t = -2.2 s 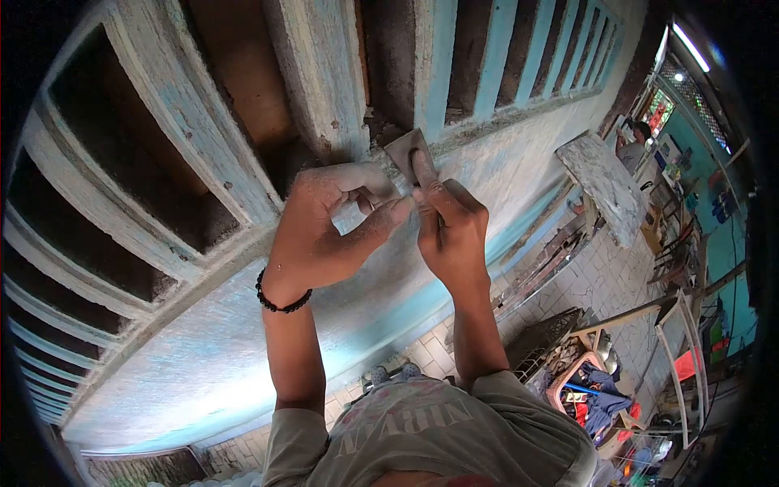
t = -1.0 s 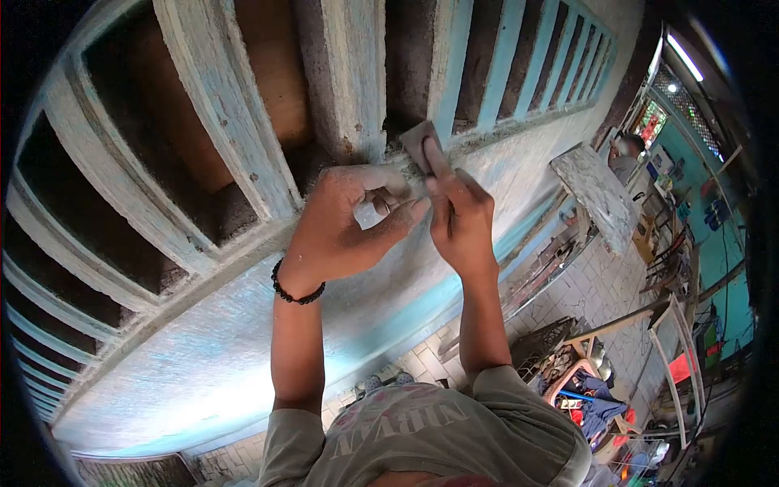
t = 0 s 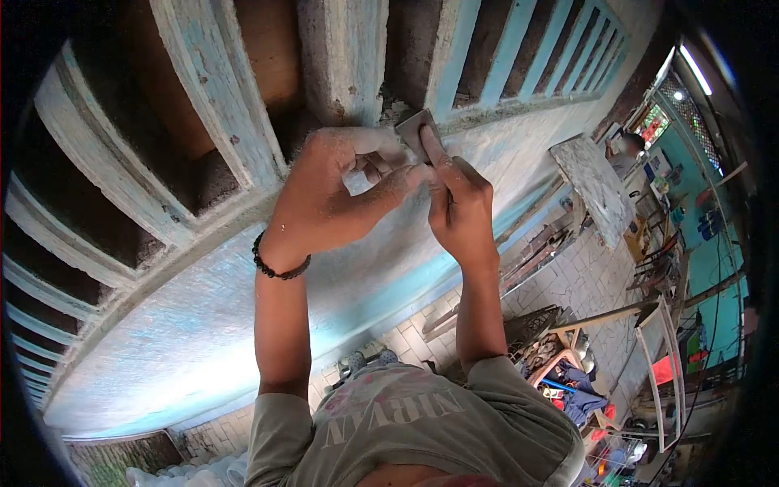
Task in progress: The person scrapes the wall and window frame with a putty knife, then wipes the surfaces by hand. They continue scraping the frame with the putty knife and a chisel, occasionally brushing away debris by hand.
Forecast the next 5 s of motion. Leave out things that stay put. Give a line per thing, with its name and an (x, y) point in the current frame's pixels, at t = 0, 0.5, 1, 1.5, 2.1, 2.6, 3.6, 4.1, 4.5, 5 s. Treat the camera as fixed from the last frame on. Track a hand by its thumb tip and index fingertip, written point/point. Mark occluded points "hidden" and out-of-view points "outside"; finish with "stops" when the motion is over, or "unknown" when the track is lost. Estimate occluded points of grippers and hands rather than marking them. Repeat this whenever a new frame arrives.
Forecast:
putty knife with yellow wooden handle: (427, 149) (426, 148) (427, 140) (429, 136) (429, 126) (473, 247) (571, 172) (575, 82) (564, 88) (543, 82)
left hand: (410, 182)/(400, 171) (414, 176)/(397, 174) (408, 178)/(396, 175) (407, 179)/(395, 174) (405, 182)/(398, 173) (405, 178)/(390, 184) (296, 298)/(286, 290) (281, 286)/(282, 292) (283, 287)/(284, 296) (286, 297)/(280, 305)
right hand: (436, 180)/(424, 145) (431, 177)/(423, 136) (432, 169)/(426, 130) (433, 164)/(430, 122) (434, 151)/(429, 112) (472, 257)/(477, 234) (590, 181)/(604, 174) (582, 77)/(579, 68) (559, 94)/(554, 84) (538, 97)/(533, 82)

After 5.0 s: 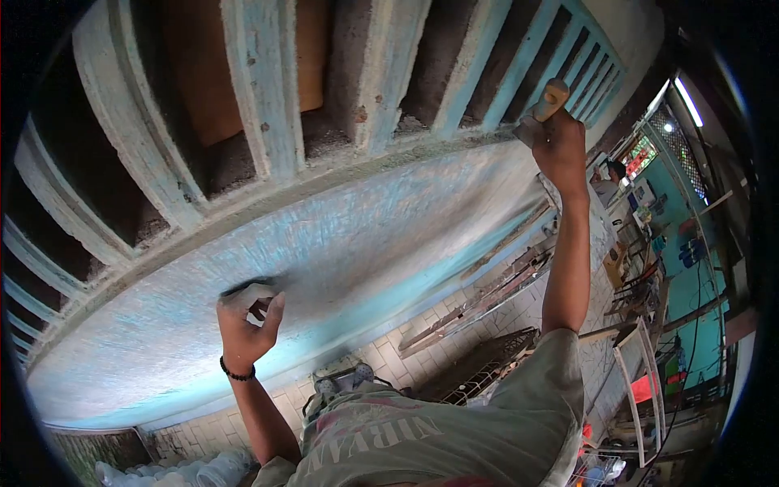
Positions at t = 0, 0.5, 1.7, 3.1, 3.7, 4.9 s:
putty knife with yellow wooden handle: (542, 111) (511, 109) (508, 118) (385, 127) (338, 143) (286, 159)
left hand: (281, 296)/(274, 304) (284, 298)/(275, 306) (219, 307)/(215, 313) (219, 321)/(222, 325) (231, 321)/(229, 330) (229, 291)/(231, 304)
right hand: (535, 124)/(533, 110) (506, 129)/(502, 106) (492, 131)/(493, 110) (349, 163)/(343, 144) (316, 181)/(315, 162) (270, 200)/(263, 181)

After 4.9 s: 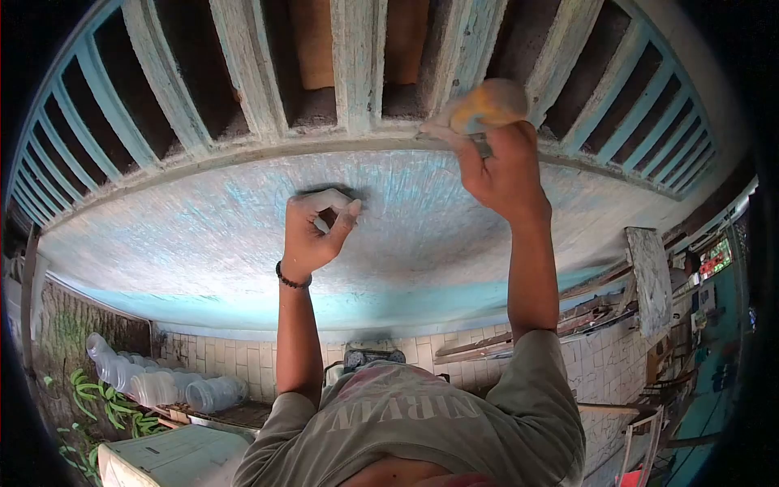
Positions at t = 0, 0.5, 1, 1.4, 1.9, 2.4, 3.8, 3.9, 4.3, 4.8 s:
putty knife with yellow wooden handle: (472, 111) (461, 118) (438, 115) (446, 101) (406, 100) (384, 105) (587, 205) (578, 225) (592, 168) (530, 94)
left hand: (359, 203)/(352, 217) (360, 204)/(352, 219) (357, 203)/(350, 220) (358, 204)/(347, 221) (356, 208)/(345, 223) (355, 209)/(343, 224) (332, 218)/(328, 234) (340, 218)/(336, 233) (360, 218)/(354, 229) (348, 234)/(344, 244)
right hand: (448, 135)/(448, 119) (440, 137)/(437, 118) (422, 134)/(420, 120) (410, 129)/(408, 114) (385, 126)/(381, 108) (373, 134)/(370, 116) (579, 197)/(575, 192) (550, 208)/(559, 204) (548, 161)/(566, 154) (493, 88)/(502, 89)

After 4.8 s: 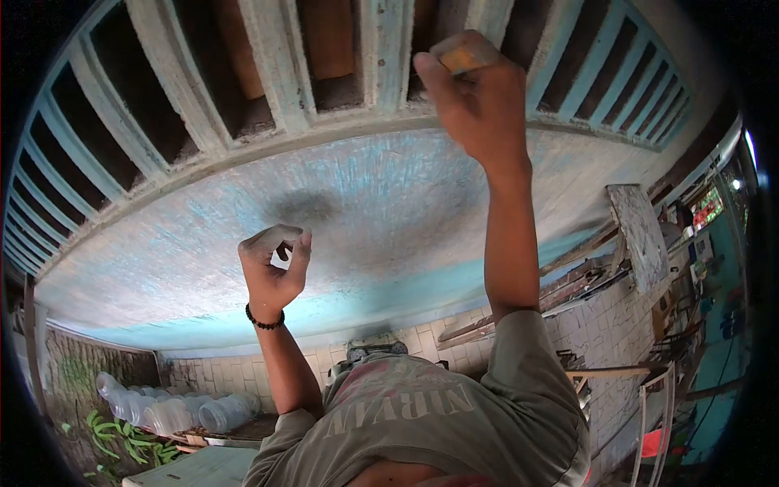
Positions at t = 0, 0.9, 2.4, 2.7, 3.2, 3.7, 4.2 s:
putty knife with yellow wooden handle: (458, 57) (486, 69) (437, 62) (459, 60) (502, 80) (469, 84) (480, 87)
left hand: (305, 231)/(304, 242) (314, 224)/(308, 235) (327, 235)/(323, 246) (317, 236)/(310, 245) (324, 236)/(318, 245) (334, 240)/(327, 247) (340, 243)/(333, 248)
right hand: (416, 59)/(429, 59) (443, 61)/(458, 74) (411, 66)/(439, 61) (438, 31)/(473, 41) (456, 81)/(471, 80) (434, 86)/(461, 81) (447, 86)/(441, 73)

